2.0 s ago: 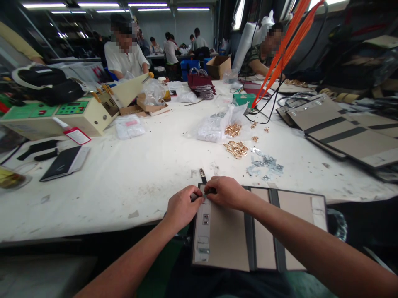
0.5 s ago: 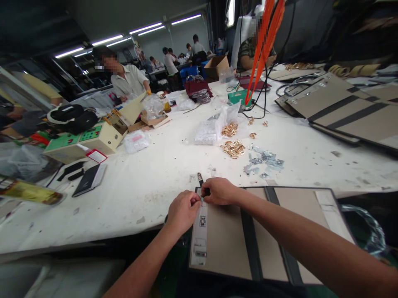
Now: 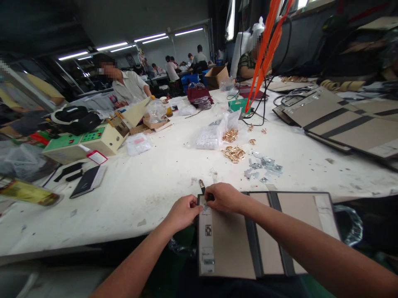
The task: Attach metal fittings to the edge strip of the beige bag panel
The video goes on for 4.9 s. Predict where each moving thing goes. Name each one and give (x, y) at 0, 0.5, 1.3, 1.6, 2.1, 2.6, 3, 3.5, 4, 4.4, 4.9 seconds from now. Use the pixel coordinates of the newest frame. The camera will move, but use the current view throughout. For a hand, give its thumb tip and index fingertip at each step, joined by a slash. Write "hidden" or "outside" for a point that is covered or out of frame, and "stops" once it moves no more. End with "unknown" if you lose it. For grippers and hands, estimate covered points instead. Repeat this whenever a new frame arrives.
beige bag panel with dark stripes: (265, 234) (258, 236) (259, 232) (263, 234) (252, 238) (255, 237) (258, 236) (260, 233) (262, 234) (266, 233) (266, 232)
small silver metal plate: hidden hidden hidden hidden hidden hidden (266, 157) (213, 236) (214, 239) stops
left hand: (202, 206)/(198, 209) (205, 218)/(207, 216) (208, 231)/(212, 232) (212, 230)/(215, 228) (210, 223)/(212, 222) unknown
right hand: (210, 203)/(208, 200) (214, 216)/(218, 219) (214, 225)/(219, 227) (216, 226)/(219, 227) (197, 180)/(200, 175) (270, 162)/(271, 160) (267, 161)/(267, 162) (212, 241)/(218, 250) (215, 242)/(216, 251) (216, 245)/(216, 255) (217, 243)/(217, 252)

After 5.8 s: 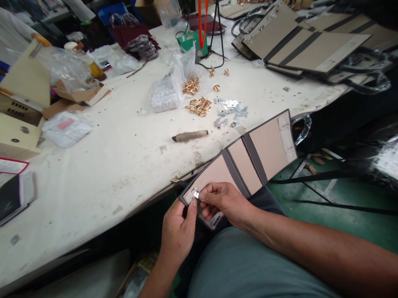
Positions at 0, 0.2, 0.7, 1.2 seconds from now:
left hand: (195, 201)/(196, 191) (195, 201)/(197, 193) (197, 199)/(198, 195) (199, 201)/(201, 201)

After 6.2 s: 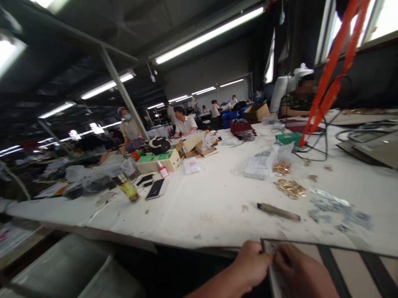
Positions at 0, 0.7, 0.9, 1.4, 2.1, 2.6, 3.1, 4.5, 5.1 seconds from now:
beige bag panel with dark stripes: (345, 275) (359, 296) (360, 294) (364, 292) (362, 292) (356, 289) (334, 287) (317, 273) (317, 274)
tape-wrapped hand tool: (279, 212) (279, 212) (279, 212) (279, 212) (279, 212) (279, 212) (279, 212) (273, 214) (261, 208)
small silver metal plate: hidden (274, 250) (274, 247) (273, 242) (277, 244) (270, 231) (259, 225) (260, 225) (255, 227)
left hand: (279, 256)/(274, 263) (272, 244)/(268, 250) (273, 243)/(268, 249) (274, 241)/(271, 250) (279, 244)/(277, 255) (270, 235)/(270, 226) (252, 223)/(249, 212) (256, 224)/(258, 224) (254, 226)/(257, 223)
right hand: (276, 252)/(283, 259) (280, 253)/(269, 245) (279, 250)/(272, 248) (278, 242)/(275, 244) (283, 245)/(279, 228) (276, 234)/(268, 226) (260, 219)/(258, 216) (269, 194)/(276, 208) (249, 200)/(258, 213)

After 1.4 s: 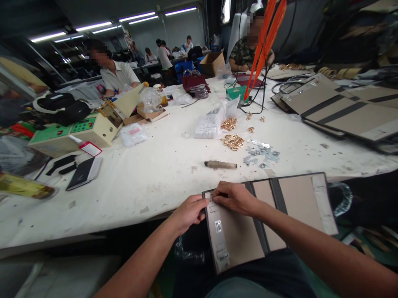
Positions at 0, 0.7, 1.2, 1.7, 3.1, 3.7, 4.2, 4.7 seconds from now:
beige bag panel with dark stripes: (266, 215) (265, 218) (262, 217) (250, 216) (241, 213) (241, 213) (241, 214) (239, 218)
tape-wrapped hand tool: (221, 165) (221, 165) (221, 165) (221, 165) (213, 175) (202, 173) (203, 174) (195, 168)
small silver metal plate: (213, 199) (214, 201) (209, 193) (203, 187) (204, 187) (199, 190) (201, 187) (202, 188)
left hand: (212, 201)/(210, 207) (215, 203)/(213, 211) (208, 197)/(210, 187) (196, 188)/(194, 178) (201, 187)/(203, 187) (198, 190)/(202, 186) (198, 191)/(201, 186) (198, 194)/(200, 187)
right hand: (216, 199)/(215, 200) (219, 201)/(217, 186) (213, 194)/(208, 188) (204, 182)/(204, 179) (208, 159)/(215, 170) (188, 169)/(199, 179) (185, 175)/(198, 184) (175, 171)/(189, 180)

